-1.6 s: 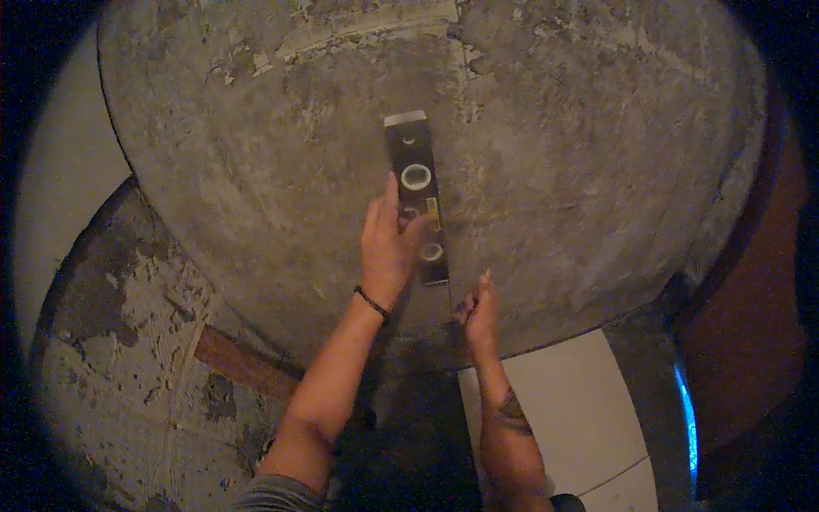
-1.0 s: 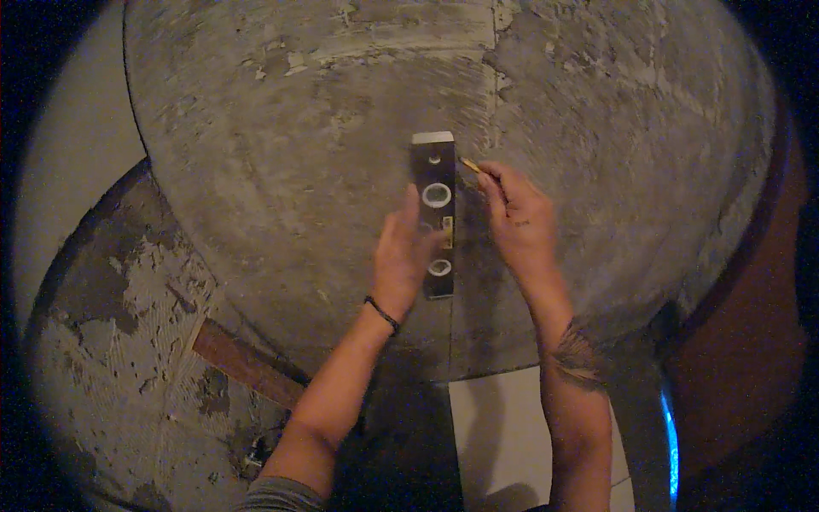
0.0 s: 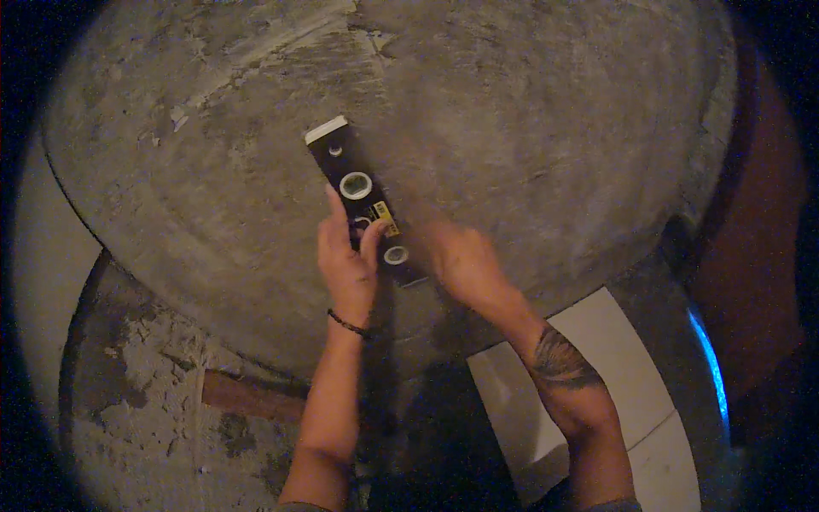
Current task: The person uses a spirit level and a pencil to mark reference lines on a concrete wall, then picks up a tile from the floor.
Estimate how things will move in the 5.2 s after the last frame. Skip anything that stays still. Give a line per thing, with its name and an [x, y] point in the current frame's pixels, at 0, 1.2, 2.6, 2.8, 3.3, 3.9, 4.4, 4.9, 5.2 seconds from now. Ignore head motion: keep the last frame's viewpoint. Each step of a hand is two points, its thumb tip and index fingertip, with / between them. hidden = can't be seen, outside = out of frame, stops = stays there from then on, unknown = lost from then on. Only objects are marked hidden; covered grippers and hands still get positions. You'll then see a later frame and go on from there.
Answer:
black spirit level: [369, 207] [362, 205] outside outside hidden hidden hidden hidden hidden
left hand: [380, 221]/[333, 181] [383, 225]/[345, 206] [427, 492]/[447, 462] [452, 510]/[477, 482] unknown
right hand: [422, 231]/[408, 206] [433, 269]/[436, 257] unknown

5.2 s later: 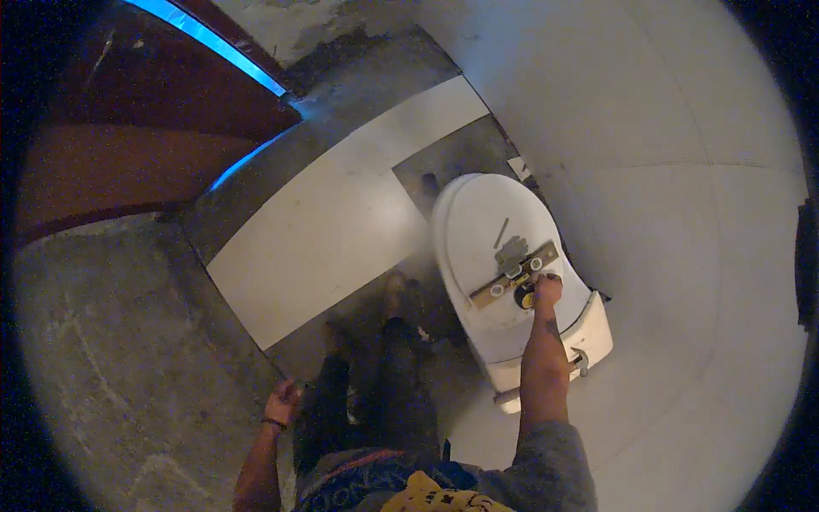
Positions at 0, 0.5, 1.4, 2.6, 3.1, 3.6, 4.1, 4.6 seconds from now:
red-brown wooden door: [141, 122] [141, 122] [141, 122] hidden [78, 81] hidden hidden hidden
left hand: [300, 391]/[292, 381] [302, 394]/[296, 384] [286, 390]/[280, 386] [222, 66]/[221, 52] [207, 71]/[213, 61] outside outside outside
right hand: [539, 269]/[548, 270] [547, 278]/[553, 281] [507, 316]/[511, 316] [376, 250]/[387, 249] [520, 165]/[529, 157] [382, 190]/[394, 206] [207, 166]/[212, 175] [196, 85]/[196, 96]

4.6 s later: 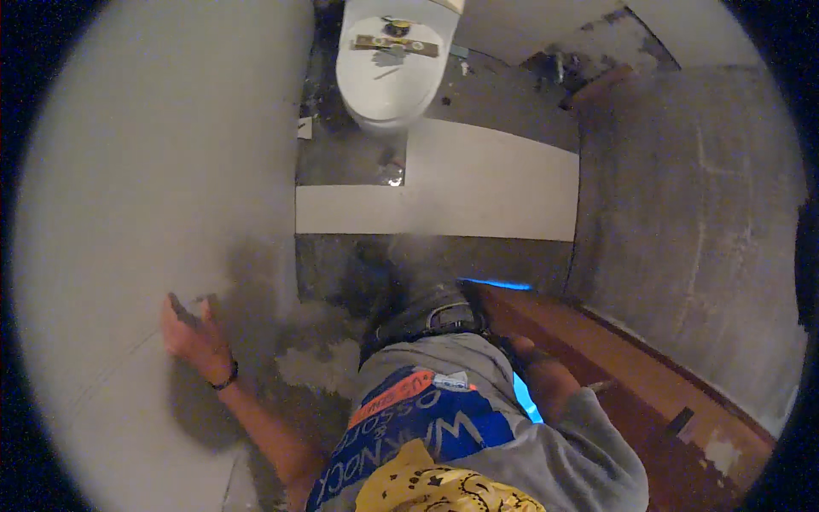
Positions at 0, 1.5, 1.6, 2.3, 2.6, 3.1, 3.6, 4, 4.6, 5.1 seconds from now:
small rectangular beige tile: [349, 210] [349, 210] [349, 210] [349, 210] [349, 210] [349, 210] [349, 198] [346, 199] [342, 215] [390, 208]
left hand: [205, 294]/[170, 292] [247, 301]/[240, 292] [249, 296]/[242, 287] [412, 150]/[413, 139] [361, 139]/[360, 134] [374, 190]/[375, 177] [386, 180]/[387, 170] [387, 185]/[386, 175] [381, 182]/[371, 181] [437, 163]/[434, 164]
right hand: [503, 343]/[507, 336] [426, 309]/[428, 302] [428, 308]/[430, 301] [397, 308]/[397, 310] [384, 272]/[384, 273] [401, 243]/[401, 245] [401, 235]/[403, 236] [392, 233]/[394, 236] [383, 245]/[380, 248] [429, 259]/[436, 255]

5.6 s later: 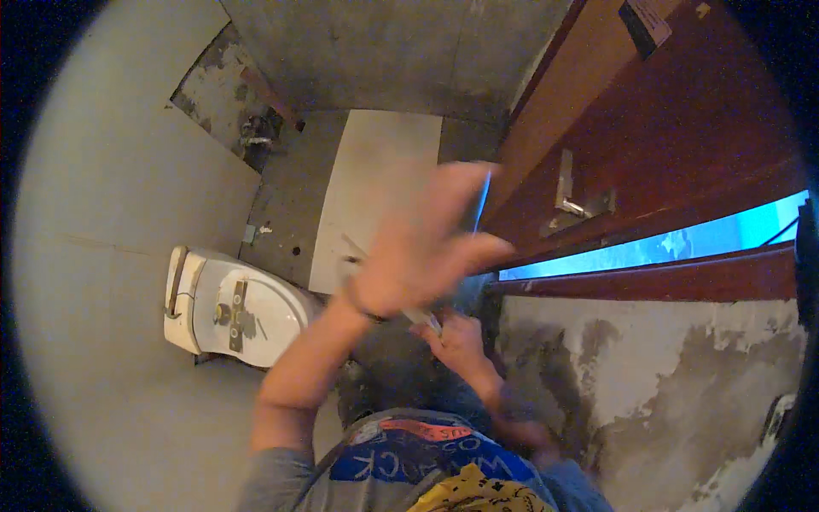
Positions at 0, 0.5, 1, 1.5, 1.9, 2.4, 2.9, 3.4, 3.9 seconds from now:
small rectangular beige tile: [416, 314] [407, 323] [472, 359] [506, 333] [543, 287] [565, 207] [579, 156] [623, 125] [621, 175]
red-brown wooden door: [640, 128] [622, 120] [628, 113] [542, 131] [515, 114] [490, 59] [483, 46] [519, 19] [519, 19]
left hand: [489, 240]/[478, 156] [645, 210]/[669, 169] [620, 195]/[627, 135] [563, 153]/[541, 68] [536, 143]/[508, 62] [514, 148]/[488, 87] [452, 195]/[453, 164] [416, 222]/[425, 209] [415, 225]/[419, 209]
right hand: [414, 327]/[432, 317] [444, 348]/[458, 341] [476, 369]/[486, 367] [522, 371]/[523, 374] [563, 305]/[565, 313] [581, 212]/[576, 225] [590, 157]/[585, 172] [637, 131]/[627, 148] [639, 172]/[628, 188]

